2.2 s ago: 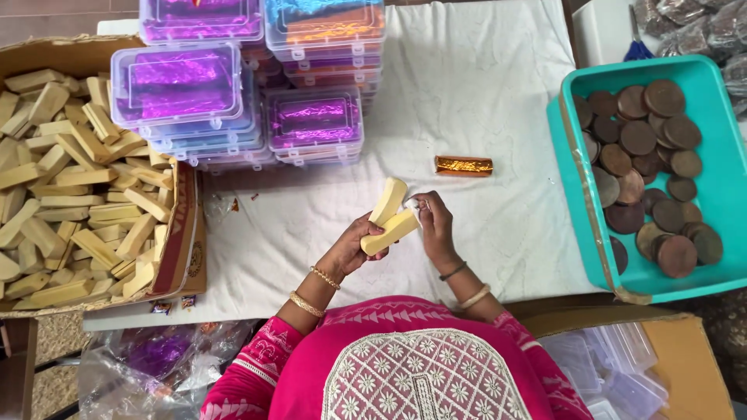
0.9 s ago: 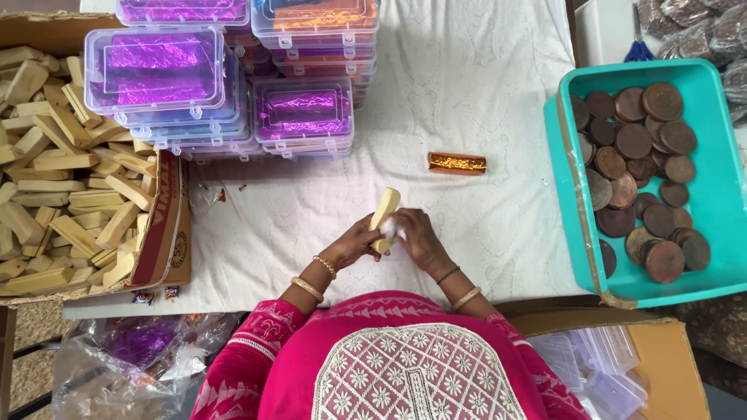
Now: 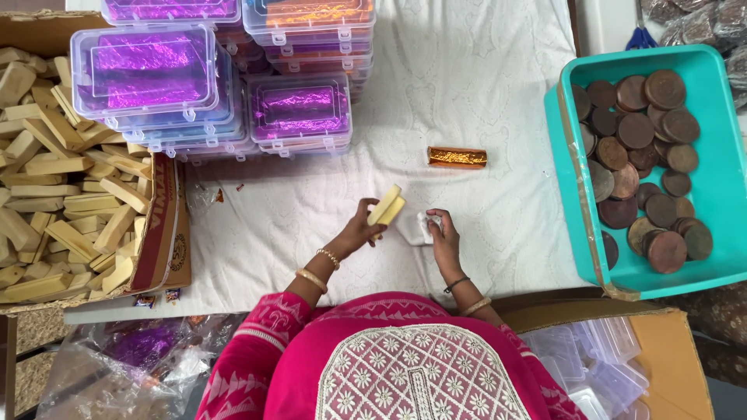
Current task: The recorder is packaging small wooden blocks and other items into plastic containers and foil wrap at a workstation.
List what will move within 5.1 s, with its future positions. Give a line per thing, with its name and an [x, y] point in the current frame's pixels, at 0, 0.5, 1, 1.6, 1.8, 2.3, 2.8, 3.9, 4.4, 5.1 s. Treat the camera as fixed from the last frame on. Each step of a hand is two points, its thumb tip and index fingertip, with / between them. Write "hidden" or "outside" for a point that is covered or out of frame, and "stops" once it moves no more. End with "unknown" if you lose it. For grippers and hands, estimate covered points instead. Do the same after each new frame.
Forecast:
pair of pale wooden blocks: [386, 208] [388, 204] [395, 206] [383, 200] [385, 197] [396, 195] [406, 189] [400, 175] stops
small white cloth: [417, 228] [390, 251] [416, 240] hidden hidden hidden [427, 198] [399, 246] [342, 238] [210, 207]
left hand: [386, 228]/[380, 203] [385, 221]/[374, 208] [378, 221]/[372, 198] [380, 213]/[383, 187] [379, 214]/[379, 189] [381, 211]/[379, 187] [394, 209]/[386, 190] [310, 253]/[294, 226] [318, 260]/[306, 235] [238, 274]/[229, 266]
right hand: [431, 219]/[427, 213] [390, 224]/[393, 219] [403, 232]/[408, 201] [388, 205]/[391, 182] [388, 209]/[391, 181] [417, 203]/[415, 182] [432, 195]/[420, 186] [411, 259]/[405, 244] [340, 244]/[341, 230] [359, 248]/[356, 240]

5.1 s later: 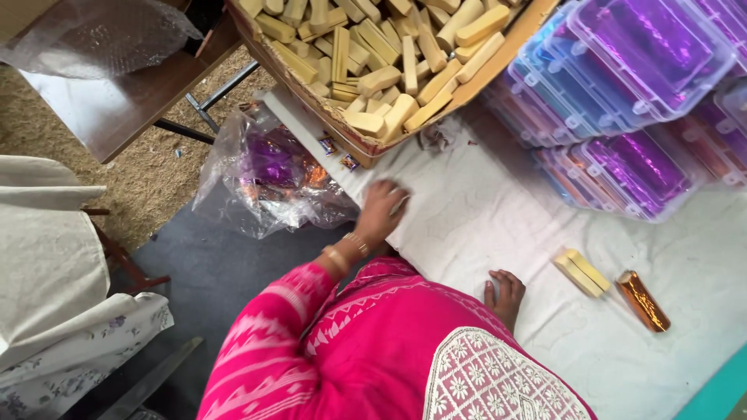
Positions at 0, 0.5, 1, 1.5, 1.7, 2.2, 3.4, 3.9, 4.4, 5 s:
orange and silver foil sheet: [315, 177] [315, 177] [314, 181] [313, 180] [306, 184] [266, 179] [488, 278] [526, 296] [531, 298] [524, 296]
left hand: [403, 203]/[405, 192] [280, 200]/[280, 193] [329, 201]/[316, 196] [333, 200]/[322, 197] [332, 197]/[316, 179] [255, 184]/[248, 177] [489, 263]/[491, 268] [517, 261]/[529, 251] [511, 307]/[539, 304] [491, 298]/[516, 300]
right hand: [487, 283]/[489, 275] [487, 284]/[490, 274] [486, 284]/[489, 275] [486, 285]/[489, 276] [487, 284]/[490, 276] [489, 279]/[492, 271] [484, 293]/[523, 260] [523, 320]/[527, 312] [520, 315]/[520, 306] [588, 317]/[602, 288]

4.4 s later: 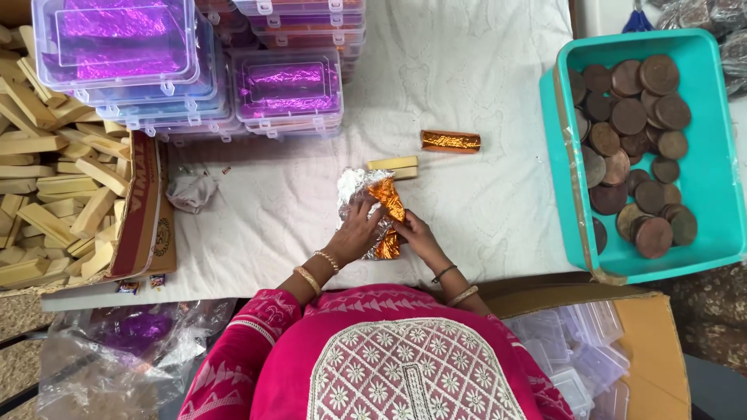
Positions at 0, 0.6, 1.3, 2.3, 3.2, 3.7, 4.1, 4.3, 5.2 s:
pair of pale wooden blocks: [393, 168] [392, 165] [456, 199] [375, 192] [378, 188] [377, 190] [379, 194] [377, 202] hidden
left hand: [375, 230]/[385, 208] [368, 234]/[383, 217] [382, 213]/[403, 185] [365, 178]/[363, 167] [364, 201]/[364, 175] [352, 169]/[361, 159] [356, 184]/[360, 179] [352, 201]/[363, 194] [369, 204]/[370, 176]
right hand: [395, 223]/[392, 216] [425, 177]/[406, 151] [450, 217]/[463, 203] [386, 206]/[382, 176] [393, 203]/[397, 174] [393, 204]/[397, 178] [393, 205]/[408, 176] [392, 211]/[388, 177] [401, 215]/[395, 206]

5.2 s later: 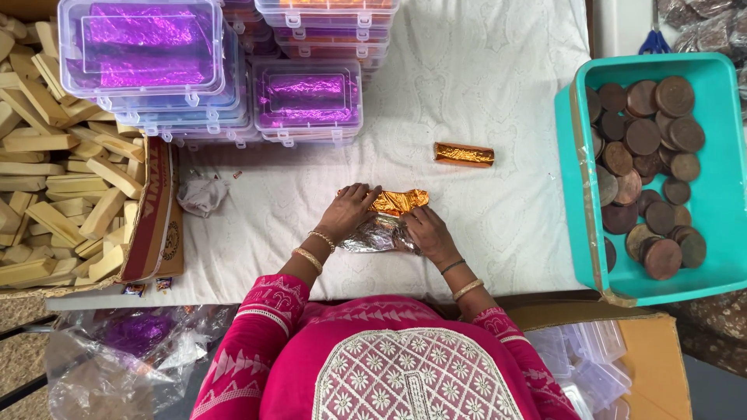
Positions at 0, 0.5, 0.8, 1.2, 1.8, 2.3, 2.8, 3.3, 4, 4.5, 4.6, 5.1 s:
orange and silver foil sheet: [384, 216] [387, 216] [385, 218] [384, 218] [386, 221] [385, 222] [384, 223] [385, 223] [389, 224] stops
left hand: [376, 214]/[378, 186] [375, 216]/[378, 185] [366, 222]/[379, 186] [362, 214]/[368, 183] [375, 212]/[373, 182] [369, 221]/[371, 192] [366, 221]/[372, 195] [369, 222]/[375, 202] [368, 224]/[374, 209] [367, 230]/[376, 215] stops
right hand: [408, 226]/[402, 217] [401, 207]/[403, 189] [392, 216]/[387, 186] [394, 215]/[388, 185] [397, 215]/[389, 186] [400, 221]/[390, 193] [399, 223]/[389, 198] [396, 228]/[391, 204] [402, 229]/[395, 209] [420, 236]/[410, 214] [424, 236]/[417, 218] [399, 249]/[394, 239]

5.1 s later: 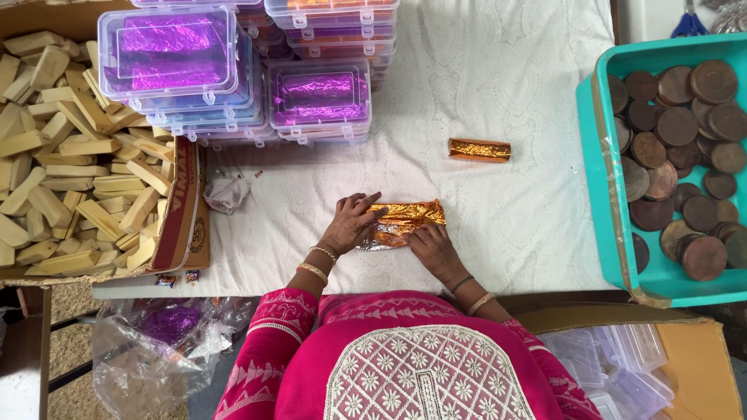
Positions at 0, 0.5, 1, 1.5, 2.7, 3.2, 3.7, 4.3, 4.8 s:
orange and silver foil sheet: [402, 222] [391, 212] [396, 211] [407, 213] [397, 207] [388, 206] [388, 207] stops
left hand: [377, 226]/[385, 211] [381, 230]/[383, 212] [380, 211]/[381, 204] [385, 214]/[386, 200] [378, 210]/[387, 197] [356, 208]/[351, 206] [352, 195]/[354, 186] [355, 189]/[354, 180] [387, 209]/[389, 191]
right hand: [410, 245]/[405, 235] [405, 212]/[409, 208] [404, 213]/[403, 201] [409, 243]/[408, 237] [409, 208]/[406, 197] [410, 210]/[405, 199] [411, 212]/[406, 201] [411, 211]/[406, 201] [420, 212]/[406, 203]

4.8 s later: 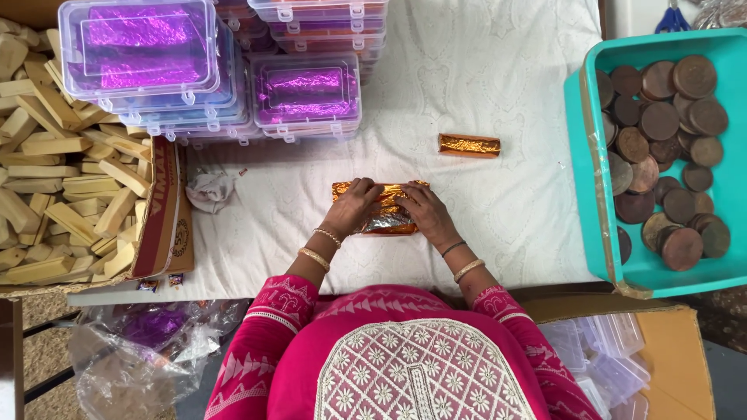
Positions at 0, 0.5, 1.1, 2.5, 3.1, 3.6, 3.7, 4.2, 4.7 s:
left hand: [379, 206]/[381, 187] [372, 210]/[377, 183] [372, 208]/[377, 181] [364, 210]/[374, 193] [372, 221]/[370, 200] [371, 214]/[374, 188] [372, 214]/[374, 188] [378, 221]/[376, 189] [378, 219]/[376, 186]
right hand: [412, 209]/[399, 199] [419, 207]/[396, 198] [418, 202]/[416, 196] [394, 211]/[387, 184] [396, 213]/[387, 191] [401, 242]/[400, 229] [404, 234]/[402, 229] [404, 226]/[400, 220] [400, 208]/[398, 202]

